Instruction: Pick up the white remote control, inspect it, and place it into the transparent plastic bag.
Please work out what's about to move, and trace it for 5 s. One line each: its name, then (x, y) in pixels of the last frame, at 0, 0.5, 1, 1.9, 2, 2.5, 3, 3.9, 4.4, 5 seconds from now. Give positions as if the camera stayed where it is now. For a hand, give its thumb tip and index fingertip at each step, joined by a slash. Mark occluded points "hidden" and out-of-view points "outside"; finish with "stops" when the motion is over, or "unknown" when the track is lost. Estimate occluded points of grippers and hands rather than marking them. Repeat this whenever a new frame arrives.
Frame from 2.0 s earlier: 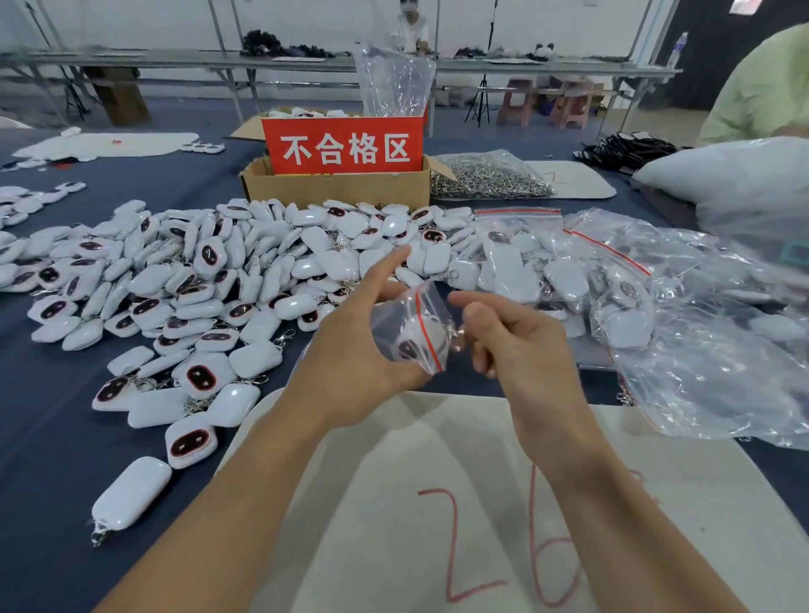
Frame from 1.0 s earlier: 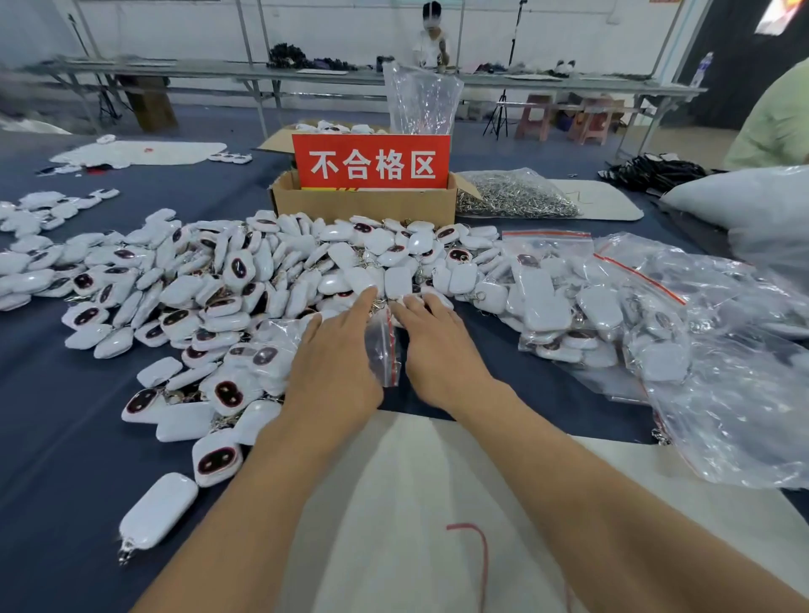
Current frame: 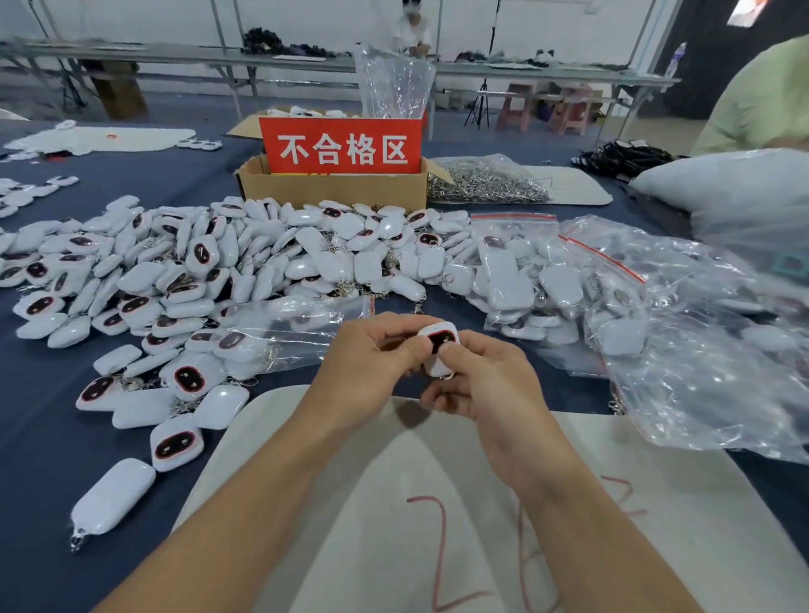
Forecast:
transparent zip bag with red strip: (297, 331) (297, 331) (297, 331) (297, 331) (297, 331) (297, 331) (297, 331) (350, 322) (273, 265) (275, 308)
white remote control: (439, 348) (437, 354) (433, 354) (432, 345) (431, 343) (437, 337) (440, 348) (405, 331) hidden hidden
white remote control: (407, 288) (407, 288) (407, 288) (407, 288) (407, 288) (407, 288) (407, 288) (407, 288) (407, 288) (393, 303)
left hand: (427, 340)/(452, 324) (434, 351)/(451, 336) (425, 350)/(439, 337) (422, 326)/(437, 324) (421, 326)/(431, 326) (424, 320)/(430, 307) (424, 329)/(440, 329) (385, 347)/(363, 266) (344, 283)/(307, 225) (330, 343)/(321, 253)
right hand: (439, 355)/(419, 354) (437, 369)/(421, 366) (424, 379)/(412, 362) (444, 345)/(421, 367) (441, 346)/(428, 352) (449, 349)/(422, 353) (443, 338)/(421, 348) (404, 347)/(402, 345) (381, 253)/(377, 224) (405, 317)/(397, 311)

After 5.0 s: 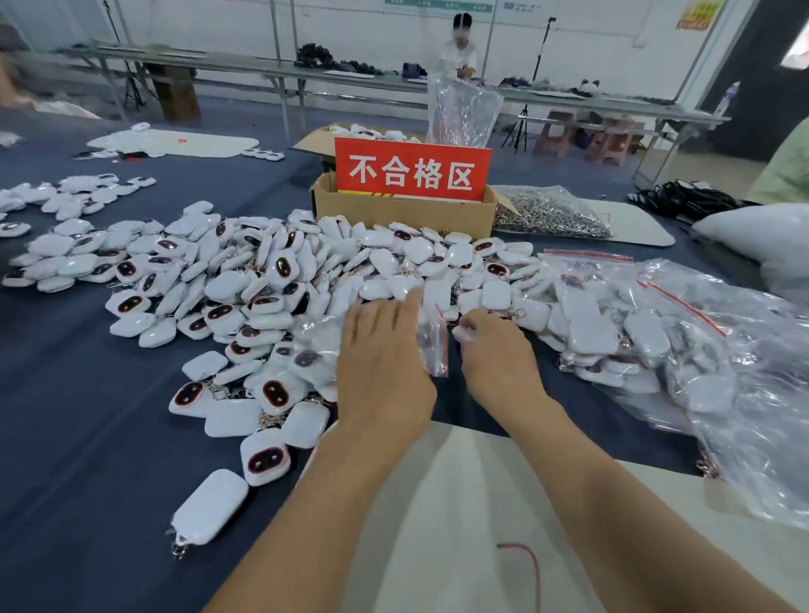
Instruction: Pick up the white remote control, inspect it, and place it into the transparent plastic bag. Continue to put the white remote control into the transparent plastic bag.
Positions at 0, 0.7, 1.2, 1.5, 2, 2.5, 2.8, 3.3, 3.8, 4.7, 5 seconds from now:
transparent zip bag with red strip: (379, 336) (400, 359) (400, 359) (400, 359) (400, 359) (400, 359) (400, 359) (361, 358) (503, 383) (482, 369) (499, 347)
white remote control: (464, 332) (534, 390) (524, 388) (529, 387) (528, 383) (529, 375) (516, 367) (554, 367) (556, 378) (536, 391) (477, 376)
left hand: (410, 370)/(410, 280) (522, 382)/(535, 382) (527, 378)/(524, 376) (520, 377)/(524, 376) (528, 376)/(529, 367) (515, 365)/(531, 359) (504, 359)/(509, 360) (450, 377)/(441, 310) (528, 400)/(538, 336) (533, 386)/(514, 406) (455, 333)/(467, 355)
right hand: (477, 348)/(468, 341) (534, 397)/(523, 385) (515, 410)/(515, 388) (520, 416)/(521, 387) (528, 389)/(544, 362) (539, 382)/(510, 385) (512, 404)/(516, 355) (580, 366)/(550, 370) (572, 373)/(548, 396) (541, 374)/(532, 403) (598, 354)/(572, 348)

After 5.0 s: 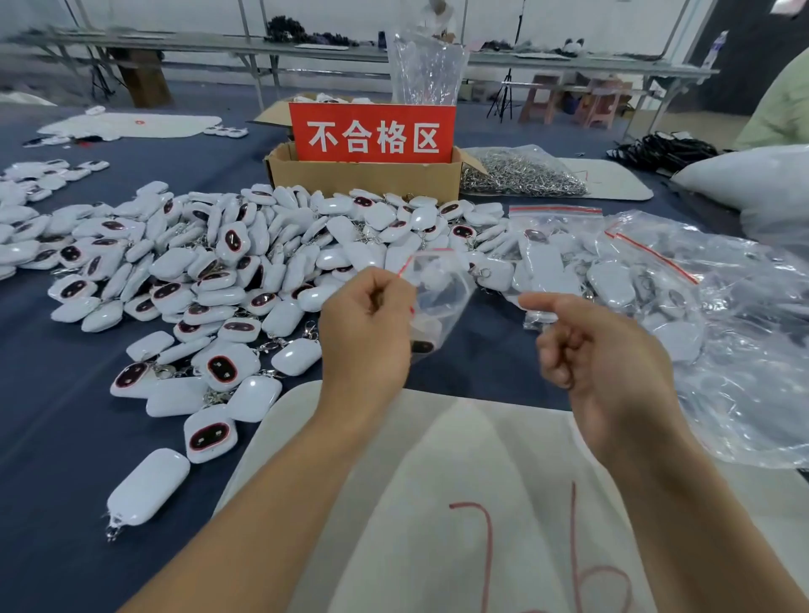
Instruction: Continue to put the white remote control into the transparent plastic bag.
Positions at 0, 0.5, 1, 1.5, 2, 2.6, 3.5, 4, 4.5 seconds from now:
transparent zip bag with red strip: (432, 301) (433, 298) (425, 297) (462, 331) (463, 341) (424, 328) stops
white remote control: hidden hidden hidden (514, 362) (537, 347) (515, 365) (520, 359) (506, 358) (510, 361)
left hand: (399, 293)/(410, 315) (390, 292)/(394, 318) (385, 295)/(388, 319) (445, 329)/(436, 350) (444, 338)/(428, 362) (496, 352)/(514, 334) (498, 344)/(499, 346) (486, 349)/(480, 359) (492, 353)/(491, 359)
right hand: (551, 306)/(523, 302) (467, 350)/(442, 326) (429, 316)/(422, 325) (548, 374)/(544, 357) (526, 355)/(530, 347) (506, 349)/(491, 351) (510, 348)/(495, 342) (501, 375)/(482, 357) (501, 354)/(484, 349)

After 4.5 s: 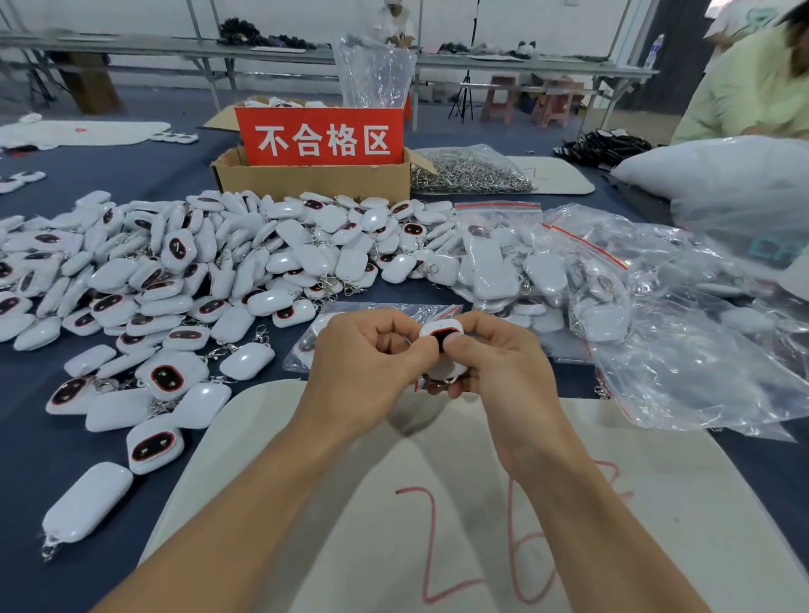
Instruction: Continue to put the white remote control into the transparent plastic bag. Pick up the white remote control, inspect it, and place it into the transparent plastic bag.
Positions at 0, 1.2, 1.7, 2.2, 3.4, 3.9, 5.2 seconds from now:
transparent zip bag with red strip: (364, 321) (364, 321) (364, 321) (364, 321) (364, 321) (372, 331) (373, 345)
white remote control: (442, 348) (450, 342) (442, 336) (457, 327) (471, 317) (468, 321) (410, 356)
left hand: (431, 342)/(432, 348) (443, 336)/(445, 353) (437, 326)/(425, 348) (442, 339)/(443, 308) (381, 281)/(408, 331) (438, 364)/(420, 382) (286, 276)/(305, 291)
right hand: (441, 343)/(423, 339) (448, 329)/(430, 334) (442, 376)/(417, 339) (473, 344)/(436, 317) (495, 296)/(453, 343) (479, 315)/(465, 321) (459, 357)/(436, 361)

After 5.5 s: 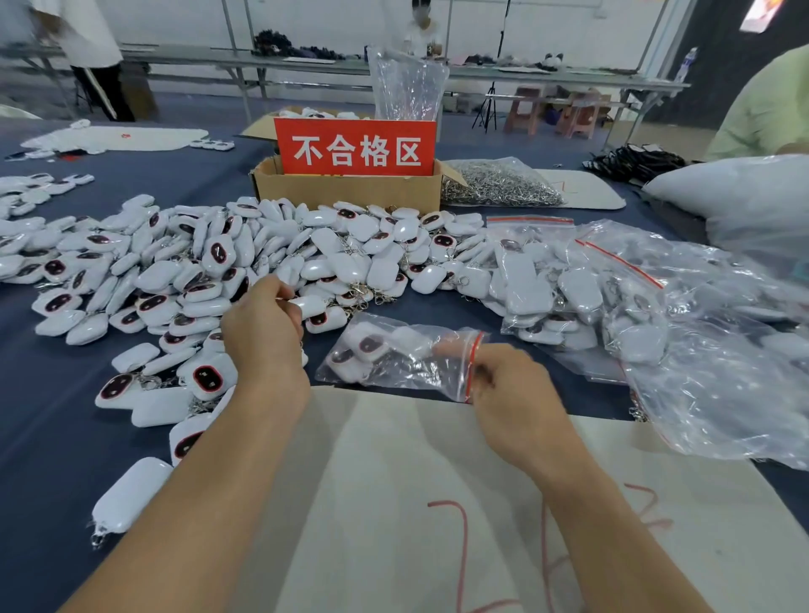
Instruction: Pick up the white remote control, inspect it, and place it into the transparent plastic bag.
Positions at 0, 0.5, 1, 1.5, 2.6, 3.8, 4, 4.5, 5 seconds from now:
white remote control: (307, 306) (307, 306) (316, 309) (478, 337) (479, 355) (466, 340) (475, 347) (473, 356) (471, 337)
left hand: (282, 295)/(288, 302) (373, 330)/(389, 301) (305, 314)/(306, 301) (472, 337)/(475, 323) (472, 348)/(476, 334) (454, 328)/(458, 341) (452, 322)/(460, 353) (466, 352)/(471, 333) (463, 335)/(462, 331)
right hand: (477, 375)/(426, 359) (536, 371)/(502, 340) (544, 377)/(511, 349) (492, 340)/(493, 281) (476, 355)/(479, 351) (443, 367)/(454, 315) (449, 366)/(459, 315) (478, 355)/(463, 338) (462, 346)/(472, 302)

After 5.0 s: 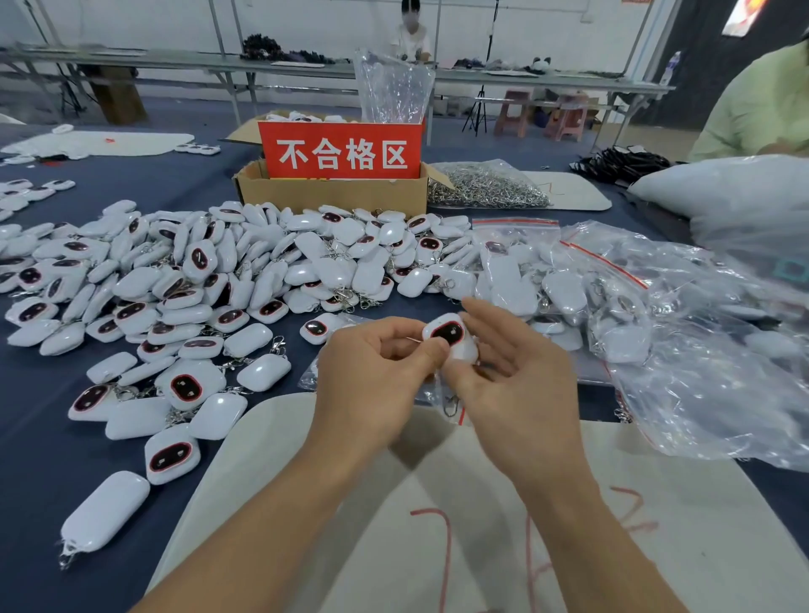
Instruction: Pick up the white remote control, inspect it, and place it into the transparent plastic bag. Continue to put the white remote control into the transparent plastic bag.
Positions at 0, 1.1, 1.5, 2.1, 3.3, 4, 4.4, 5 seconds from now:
transparent zip bag with red strip: (379, 356) (386, 351) (414, 375) (393, 361) (378, 345) stops
white remote control: (450, 341) (473, 363) (428, 382) (418, 378) hidden hidden hidden hidden
white remote control: (320, 329) (320, 329) (318, 328) (316, 328) (437, 347) (453, 367) (446, 366) (451, 358)
left hand: (445, 339)/(444, 335) (459, 370)/(435, 401) (344, 310)/(359, 325) (288, 347)/(319, 292) (430, 369)/(437, 302) (445, 370)/(469, 344) (445, 363)/(463, 350) (448, 358)/(468, 336)
right hand: (444, 351)/(453, 306) (467, 372)/(472, 362) (447, 370)/(430, 367) (470, 374)/(454, 346) (447, 358)/(433, 344) (449, 361)/(427, 363) (442, 390)/(417, 371) (437, 385)/(417, 362)

